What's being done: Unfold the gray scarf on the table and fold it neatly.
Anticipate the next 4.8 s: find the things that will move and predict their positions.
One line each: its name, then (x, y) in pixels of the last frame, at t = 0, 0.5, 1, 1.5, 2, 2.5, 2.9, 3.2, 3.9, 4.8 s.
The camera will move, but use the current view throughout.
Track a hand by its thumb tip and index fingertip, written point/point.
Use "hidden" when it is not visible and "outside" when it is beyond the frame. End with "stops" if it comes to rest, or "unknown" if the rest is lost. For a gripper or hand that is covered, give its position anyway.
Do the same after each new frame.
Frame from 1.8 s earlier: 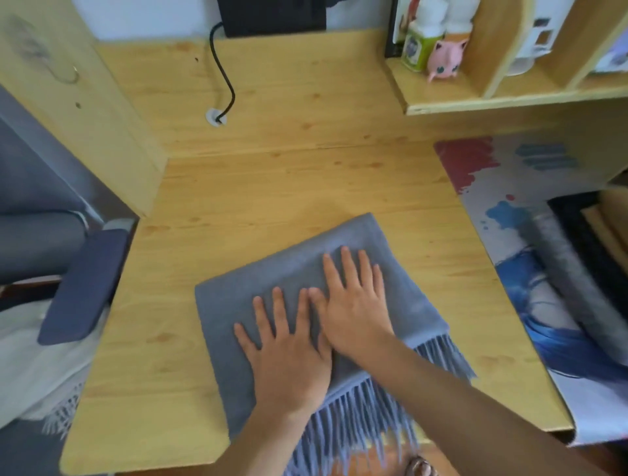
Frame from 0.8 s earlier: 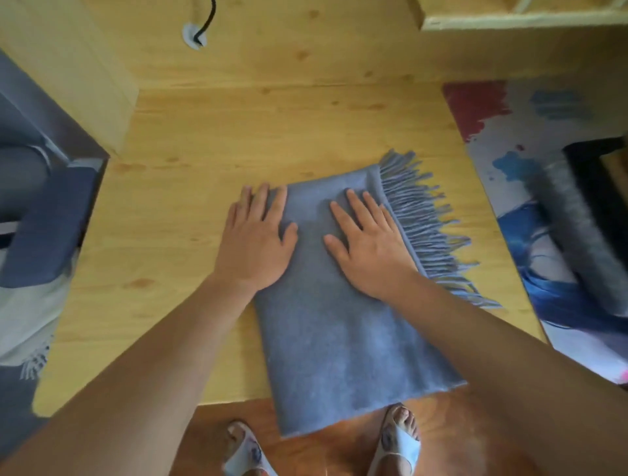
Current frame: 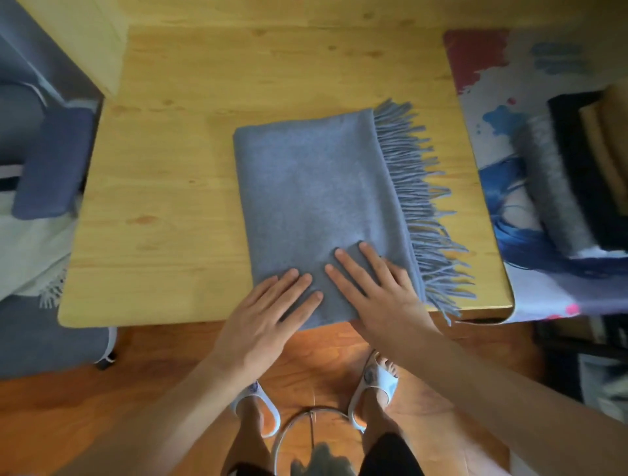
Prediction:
gray fringed scarf: (326, 216) (318, 233) (315, 239) (304, 253) (310, 248) (312, 243) (314, 239) (312, 239) (348, 213) outside
left hand: (287, 308)/(313, 291) (284, 338)/(315, 314) (247, 236)/(251, 233) (234, 241)/(231, 255) (315, 250)/(306, 215) (312, 245)/(305, 205) (302, 231)/(303, 202) (265, 223)/(258, 193) (311, 167)/(313, 169) outside
right hand: (355, 315)/(334, 264) (373, 323)/(349, 289) (339, 211)/(345, 203) (343, 205)/(356, 204) (344, 195)/(360, 208) (450, 271)/(437, 243) (327, 222)/(328, 195) (405, 190)/(408, 165) (358, 285)/(379, 195) outside

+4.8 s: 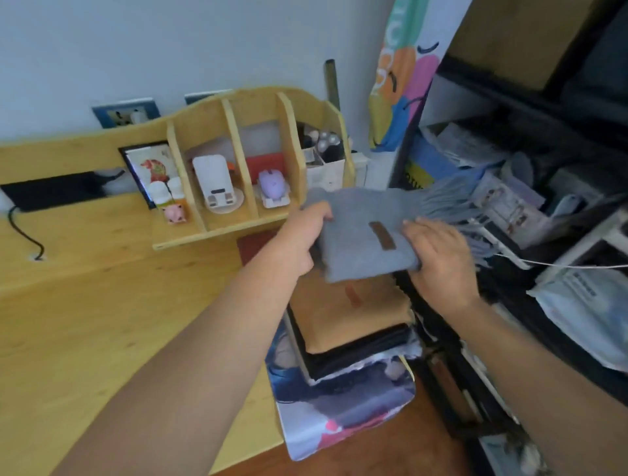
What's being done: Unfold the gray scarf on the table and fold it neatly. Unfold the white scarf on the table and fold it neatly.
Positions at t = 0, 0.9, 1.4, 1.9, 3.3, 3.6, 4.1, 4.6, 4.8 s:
gray fringed scarf: (373, 234) (338, 288) (330, 286) stops
left hand: (336, 218)/(334, 216) (335, 287)/(320, 267) (281, 272)/(261, 265) outside outside outside unknown
right hand: (419, 256)/(409, 228) (344, 278)/(352, 260) (345, 259)/(354, 255) (30, 409)/(34, 404) outside outside unknown

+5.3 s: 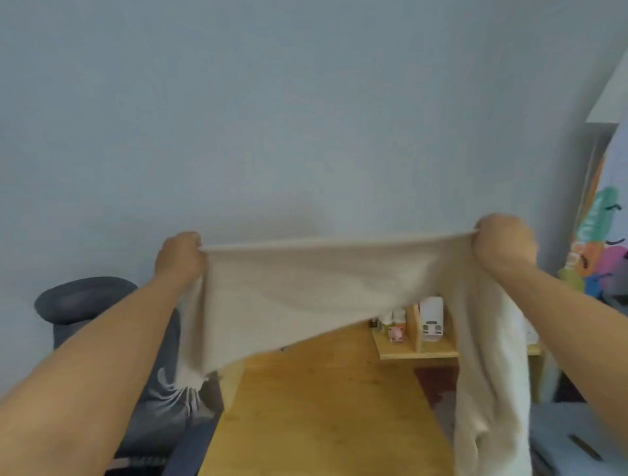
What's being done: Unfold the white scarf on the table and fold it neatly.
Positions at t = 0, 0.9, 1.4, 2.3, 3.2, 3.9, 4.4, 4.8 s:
white fringed scarf: (339, 280) outside (289, 469) outside (352, 475) (522, 351) (540, 413) (538, 374)
left hand: (190, 258)/(198, 258) outside (129, 452)/(143, 451) outside outside (516, 369)/(462, 310) (569, 421)/(560, 407) outside/(594, 358)
right hand: (488, 238)/(484, 237) outside (387, 401)/(378, 400) outside (499, 352)/(499, 349) outside outside outside

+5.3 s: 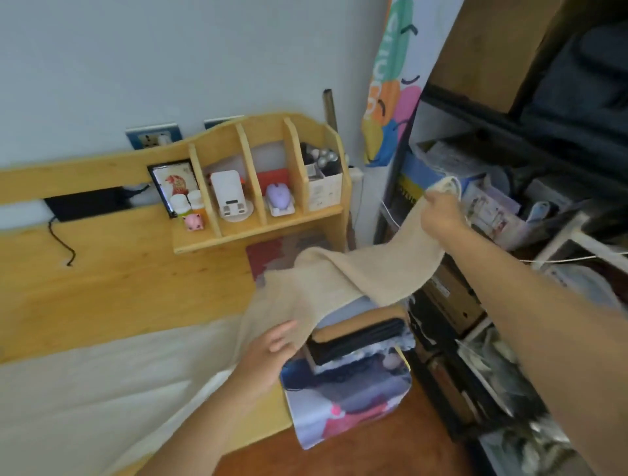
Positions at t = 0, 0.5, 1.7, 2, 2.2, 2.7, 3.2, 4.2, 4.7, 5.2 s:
white fringed scarf: (270, 319) (147, 369) (86, 394) (76, 398) (73, 401) (18, 442) outside outside outside outside
left hand: (302, 347)/(303, 323) (8, 296)/(43, 278) unknown
right hand: (428, 209)/(425, 201) (65, 314)/outside unknown

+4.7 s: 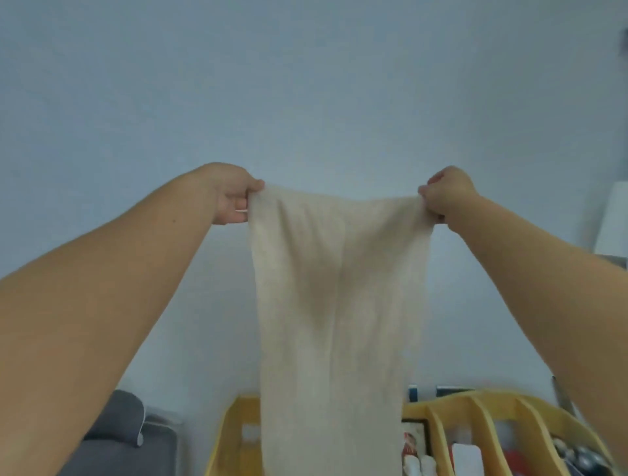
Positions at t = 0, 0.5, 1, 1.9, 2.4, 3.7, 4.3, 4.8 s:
white fringed scarf: (339, 334) (345, 337) (312, 359) (151, 380) outside outside outside outside
left hand: (263, 188)/(266, 186) (272, 202)/(266, 198) (223, 238)/(216, 235) (230, 253)/(181, 246) outside outside outside outside
right hand: (424, 195)/(428, 196) (445, 224)/(433, 201) (370, 226)/(364, 233) (293, 272)/(289, 269) outside outside outside outside

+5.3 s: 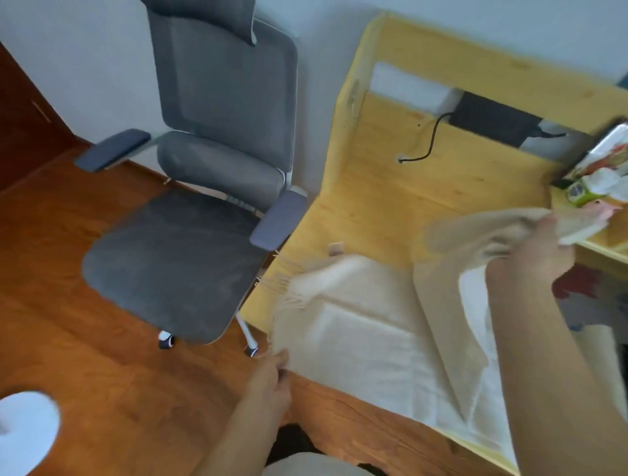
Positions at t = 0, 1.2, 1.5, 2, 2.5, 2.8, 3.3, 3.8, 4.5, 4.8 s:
white fringed scarf: (432, 334) (439, 357) (444, 365) (456, 365) (455, 366) (452, 361) (456, 362) (460, 365) (579, 110) (541, 83)
left hand: (291, 356)/(286, 346) (304, 334)/(311, 329) (301, 335)/(312, 333) (295, 312)/(298, 329) (289, 299)/(293, 297) (283, 305)/(290, 312) (275, 312)/(275, 313) (283, 279)/(280, 282) unknown
right hand: (541, 222)/(533, 230) (313, 337)/(302, 321) (318, 343)/(305, 325) (366, 344)/(361, 322) (385, 392)/(401, 380) (383, 386)/(382, 381) (424, 431)/(407, 408) (432, 426)/(422, 398) (619, 243)/(614, 232) (538, 246)/(556, 242)

